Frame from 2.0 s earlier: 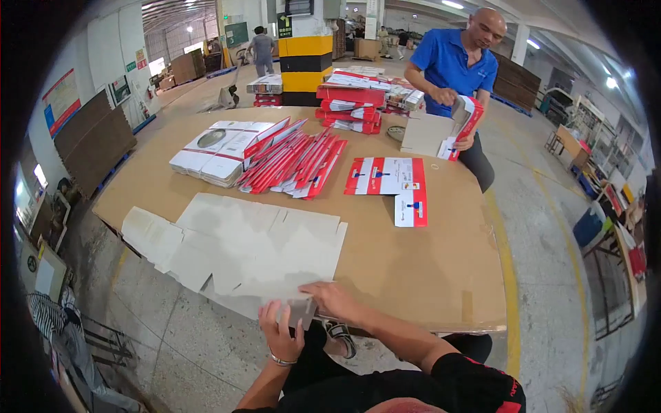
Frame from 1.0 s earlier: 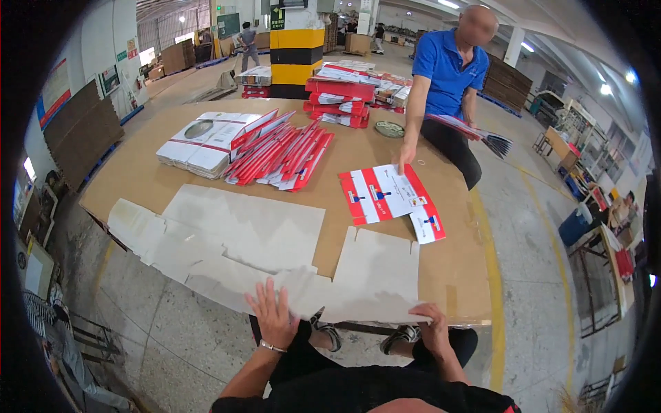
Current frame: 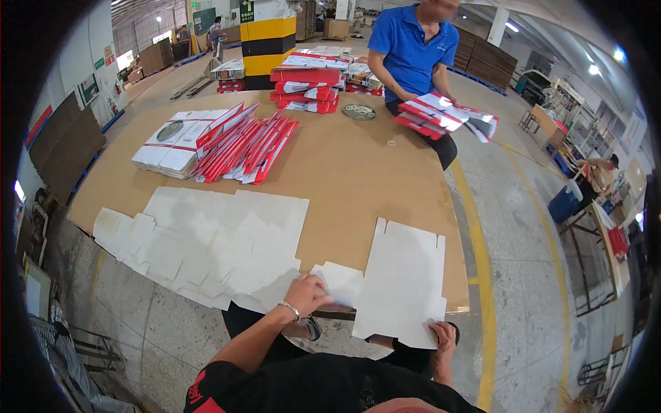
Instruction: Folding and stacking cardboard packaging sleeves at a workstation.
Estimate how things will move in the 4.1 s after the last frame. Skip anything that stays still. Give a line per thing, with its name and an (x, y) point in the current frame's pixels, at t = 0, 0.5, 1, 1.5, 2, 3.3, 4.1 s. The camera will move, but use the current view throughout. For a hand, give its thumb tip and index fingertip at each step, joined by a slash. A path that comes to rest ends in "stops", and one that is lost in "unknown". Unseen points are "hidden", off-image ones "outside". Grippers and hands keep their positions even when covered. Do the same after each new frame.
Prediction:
red and white cardboard sleeve: (351, 284) (368, 285) (386, 291) (386, 274) (398, 270) (403, 277) (412, 279)
left hand: (324, 303)/(327, 294) (366, 316)/(368, 302) (390, 328)/(398, 298) (391, 346)/(399, 312) (323, 307)/(330, 300) (320, 273)/(304, 255) (360, 304)/(373, 283)
right hand: (432, 336)/(433, 327) (430, 322)/(456, 302) (394, 332)/(390, 326) (417, 308)/(415, 294) (437, 304)/(435, 288) (387, 321)/(389, 301) (390, 312)/(388, 294)

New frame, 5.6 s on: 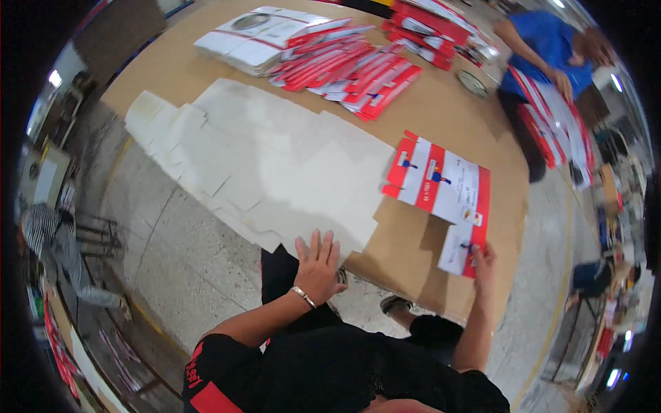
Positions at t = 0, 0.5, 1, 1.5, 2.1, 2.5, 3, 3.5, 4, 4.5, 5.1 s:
red and white cardboard sleeve: (446, 191) (439, 130) stops
red and white cardboard sleeve: (294, 181) (290, 179) (317, 218) (336, 210) (395, 257) (418, 265) (434, 274) (400, 250) (412, 234) (445, 204) (447, 263)
left hand: (344, 287)/(335, 243) (342, 261)/(338, 251) (313, 238)/(280, 206) (277, 216)/(256, 194) (279, 213)/(224, 184) (375, 272)/(396, 266) (403, 264)/(409, 252) (188, 202)/(173, 211) (179, 173)/(178, 180) (227, 156)/(203, 141) (259, 115)/(277, 121)
right hand: (473, 247)/(475, 239) (405, 198)/(411, 171) (416, 261)/(411, 257) (432, 258)/(432, 248) (480, 320)/(481, 314) (462, 339)/(463, 331) (464, 343)/(472, 332) (481, 334)/(487, 325) (496, 329)/(496, 326) (514, 315)/(514, 312) (498, 334)/(501, 333)

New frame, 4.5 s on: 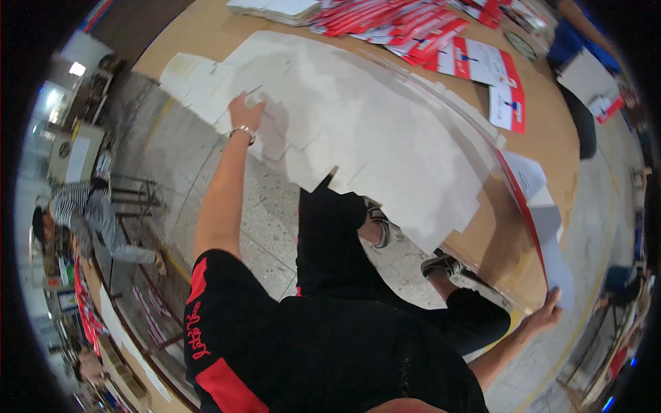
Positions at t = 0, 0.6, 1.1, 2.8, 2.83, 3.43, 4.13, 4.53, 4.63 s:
red and white cardboard sleeve: (496, 155) (484, 210) (497, 244) (506, 261) (515, 244) (511, 228) (513, 227) (509, 237) (512, 239)
left hand: (266, 104)/(240, 92) (298, 54)/(318, 64) (455, 226)/(466, 205) (462, 302)/(502, 273) (460, 304)/(500, 273) (421, 213)/(437, 213) (439, 231)/(460, 193) (418, 199)/(447, 185) (421, 194)/(450, 184)
right hand: (557, 290)/(556, 287) (540, 308)/(543, 306) (512, 328)/(516, 326) (509, 296)/(525, 287) (510, 293)/(525, 282) (519, 285)/(528, 268) (467, 261)/(486, 238) (462, 265)/(484, 243) (462, 267)/(484, 244)

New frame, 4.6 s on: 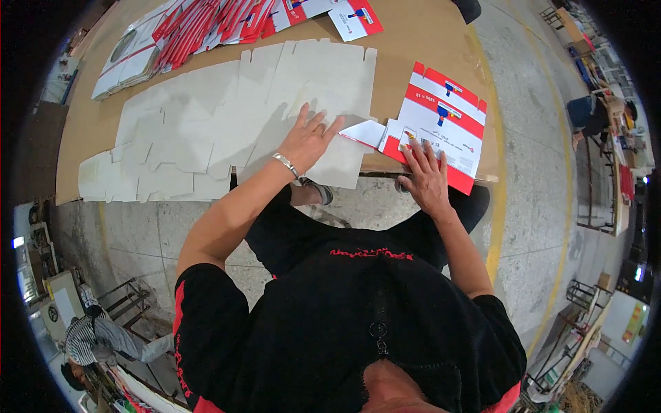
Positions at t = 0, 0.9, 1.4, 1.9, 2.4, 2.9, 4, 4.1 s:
red and white cardboard sleeve: (429, 127) (438, 116) (450, 119) (448, 122) (447, 123) (437, 121) outside outside
left hand: (319, 141)/(337, 117) (335, 113)/(337, 108) (371, 153)/(381, 124) (367, 153)/(379, 129) (368, 155)/(378, 129) (394, 120)/(385, 99) (365, 172)/(360, 152) (370, 168)/(365, 147)
right hand: (400, 178)/(405, 148) (409, 176)/(405, 151) (417, 169)/(404, 141) (409, 176)/(397, 149) (411, 179)/(398, 151) (402, 208)/(407, 186) (387, 110)/(372, 81) (390, 155)/(367, 123)

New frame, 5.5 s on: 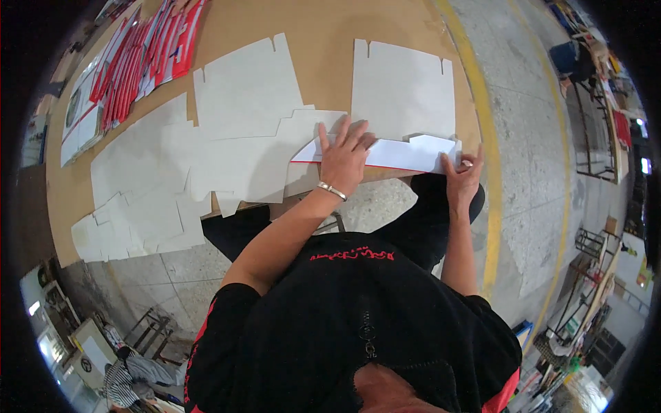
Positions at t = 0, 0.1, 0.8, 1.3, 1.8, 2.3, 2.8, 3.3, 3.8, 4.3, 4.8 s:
red and white cardboard sleeve: (362, 134) (365, 132) (394, 132) (408, 122) (421, 113) (379, 93) (370, 95) (383, 90) (390, 88) (385, 90) (383, 83)
left hand: (368, 156)/(368, 136) (369, 158)/(371, 130) (398, 205)/(397, 154) (280, 169)/(285, 145) (301, 130)/(299, 131) (315, 165)/(301, 113) (259, 146)/(252, 109) (276, 102)/(268, 91) (322, 135)/(330, 104) (321, 135)/(328, 106) (338, 92)/(322, 60)
right hand: (442, 158)/(480, 147) (451, 164)/(485, 165) (435, 159)/(440, 140) (458, 128)/(457, 101) (453, 137)/(455, 112) (376, 150)/(373, 117) (370, 148)/(369, 116) (379, 139)/(371, 115) (375, 133)/(367, 110) (371, 141)/(364, 118) (376, 136)/(369, 112)

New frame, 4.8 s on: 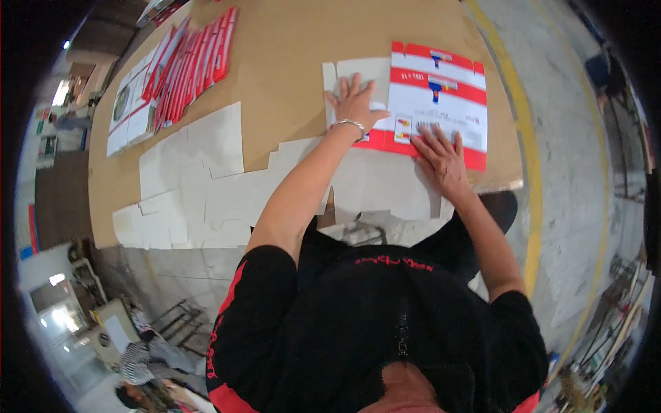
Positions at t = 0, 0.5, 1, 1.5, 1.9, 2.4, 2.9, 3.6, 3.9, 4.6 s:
red and white cardboard sleeve: (427, 109) (376, 123) (259, 78) (241, 44) (227, 72) stops
red and white cardboard sleeve: (356, 168) (356, 168) (356, 168) (356, 168) (283, 169) (280, 180) (294, 169) (338, 179) (343, 169) (400, 182)
left hand: (387, 115)/(371, 83) (399, 168)/(403, 131) (312, 189)/(283, 162) (317, 192)/(289, 164) (285, 176)/(260, 161) (256, 166)/(241, 161) (282, 170)/(266, 155) (317, 193)/(305, 171) (355, 202)/(356, 183) (417, 223)/(427, 188)
right hand: (421, 159)/(415, 136) (436, 198)/(425, 188) (379, 66)/(376, 47) (271, 48)/(279, 33) (415, 203)/(366, 165) (395, 206)/(365, 172) (418, 198)/(393, 171) (447, 219)/(443, 186) (431, 182)/(459, 147) (422, 210)/(410, 213)

